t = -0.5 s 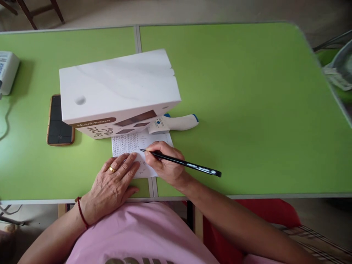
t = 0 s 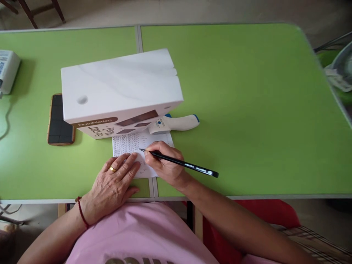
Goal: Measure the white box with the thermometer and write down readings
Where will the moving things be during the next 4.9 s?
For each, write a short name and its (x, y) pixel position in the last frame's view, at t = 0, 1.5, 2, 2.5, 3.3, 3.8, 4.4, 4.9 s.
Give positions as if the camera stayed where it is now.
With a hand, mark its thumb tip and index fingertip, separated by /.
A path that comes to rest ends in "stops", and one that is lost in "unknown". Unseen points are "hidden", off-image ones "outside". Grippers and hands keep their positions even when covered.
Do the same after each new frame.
white NutriMotion box: (122, 95) (115, 107) (103, 102) (122, 122) (122, 122) (124, 123) (125, 124) (109, 99)
white and blue infrared thermometer: (173, 123) (158, 125) (160, 121) (231, 116) (154, 144) (152, 146) (175, 151) (169, 128)
black pen: (180, 162) (162, 174) stops
left hand: (139, 186)/(138, 165) (111, 136)/(104, 128) (101, 136)/(94, 122) (109, 142)/(104, 127) (111, 145)/(107, 133) (111, 146)/(107, 132) (112, 146)/(107, 131) (102, 134)/(93, 122)
right hand: (146, 152)/(148, 157) (163, 129)/(154, 115) (163, 130)/(158, 120) (194, 132)/(175, 117) (138, 154)/(131, 152) (133, 157)/(133, 166) (156, 173)/(148, 171) (171, 134)/(165, 117)

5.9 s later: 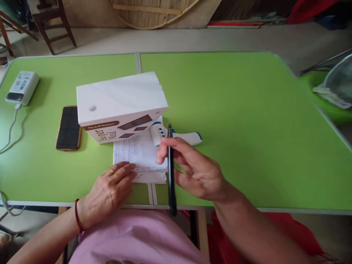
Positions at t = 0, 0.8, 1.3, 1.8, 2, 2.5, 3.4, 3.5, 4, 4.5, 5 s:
left hand: (133, 184)/(138, 176) (138, 188)/(145, 168) (138, 188)/(143, 168) stops
right hand: (165, 169)/(157, 148) (143, 161)/(144, 164) (143, 160)/(143, 165) (144, 159)/(144, 164) (145, 159)/(145, 163) stops

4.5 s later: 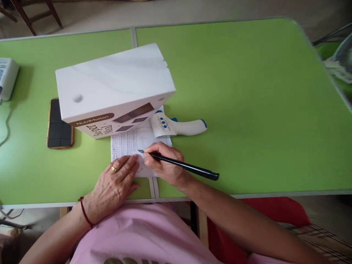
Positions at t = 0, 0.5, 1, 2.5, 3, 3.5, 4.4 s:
white NutriMotion box: (115, 92) (115, 92) (115, 92) (111, 106) (109, 120) (121, 125) (125, 124)
white and blue infrared thermometer: (177, 127) (177, 127) (177, 127) (161, 127) (223, 120) (196, 133) (147, 157)
black pen: (179, 164) (176, 163) (188, 167) (145, 175) stops
left hand: (138, 183)/(140, 164) (138, 184)/(141, 164) (139, 184)/(139, 165) (107, 134)/(94, 120) (98, 140)/(91, 126) (107, 143)/(104, 132) (108, 146)/(104, 132)
right hand: (146, 153)/(147, 158) (145, 153)/(146, 158) (150, 149)/(149, 152) (168, 134)/(159, 123) (196, 133)/(184, 123) unknown

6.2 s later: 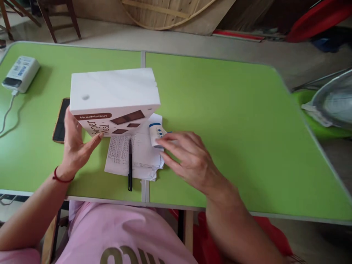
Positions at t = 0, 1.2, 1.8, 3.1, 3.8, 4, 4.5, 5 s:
black pen: (130, 164) (169, 164) (165, 164) (168, 164) stops
right hand: (161, 148)/(153, 139) (142, 155)/(145, 158) (141, 154)/(143, 159) (143, 154)/(146, 159) stops

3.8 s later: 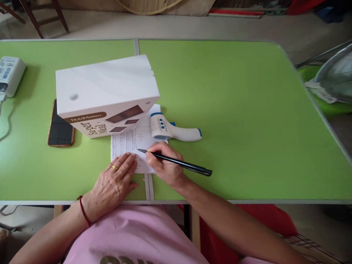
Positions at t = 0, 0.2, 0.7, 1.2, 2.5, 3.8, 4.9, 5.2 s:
white NutriMotion box: (107, 96) (107, 96) (107, 96) (107, 96) hidden (119, 122) stops
white and blue infrared thermometer: (173, 131) (173, 131) (173, 131) (173, 131) (173, 131) (185, 108) (138, 143) (137, 144)
black pen: (175, 161) (174, 161) (175, 162) (173, 162) (152, 163) (151, 160) stops
right hand: (148, 152)/(150, 157) (148, 152)/(150, 158) (147, 153)/(150, 157) (146, 153)/(148, 158) (154, 152)/(140, 149) (169, 132)/(174, 118) (123, 155)/(122, 164) (121, 155)/(122, 166)

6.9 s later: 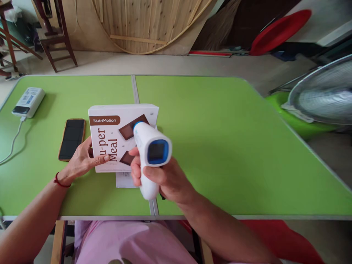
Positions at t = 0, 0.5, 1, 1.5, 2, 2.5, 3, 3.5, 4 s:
white NutriMotion box: (122, 139) (116, 127) (120, 117) (124, 110) stops
white and blue infrared thermometer: (151, 155) (172, 142) (175, 141) stops
black pen: (163, 196) (163, 196) (163, 196) (165, 164) (178, 166) (166, 168) stops
left hand: (112, 157)/(106, 144) (109, 152)/(102, 134) (106, 143)/(99, 133) (131, 186)/(133, 170) (138, 176)/(132, 171) (133, 179)/(138, 172) stops
right hand: (142, 169)/(139, 171) (173, 147)/(167, 135) (163, 158)/(160, 153) (163, 159)/(155, 155) (159, 155)/(150, 155) (146, 163)/(150, 167) stops

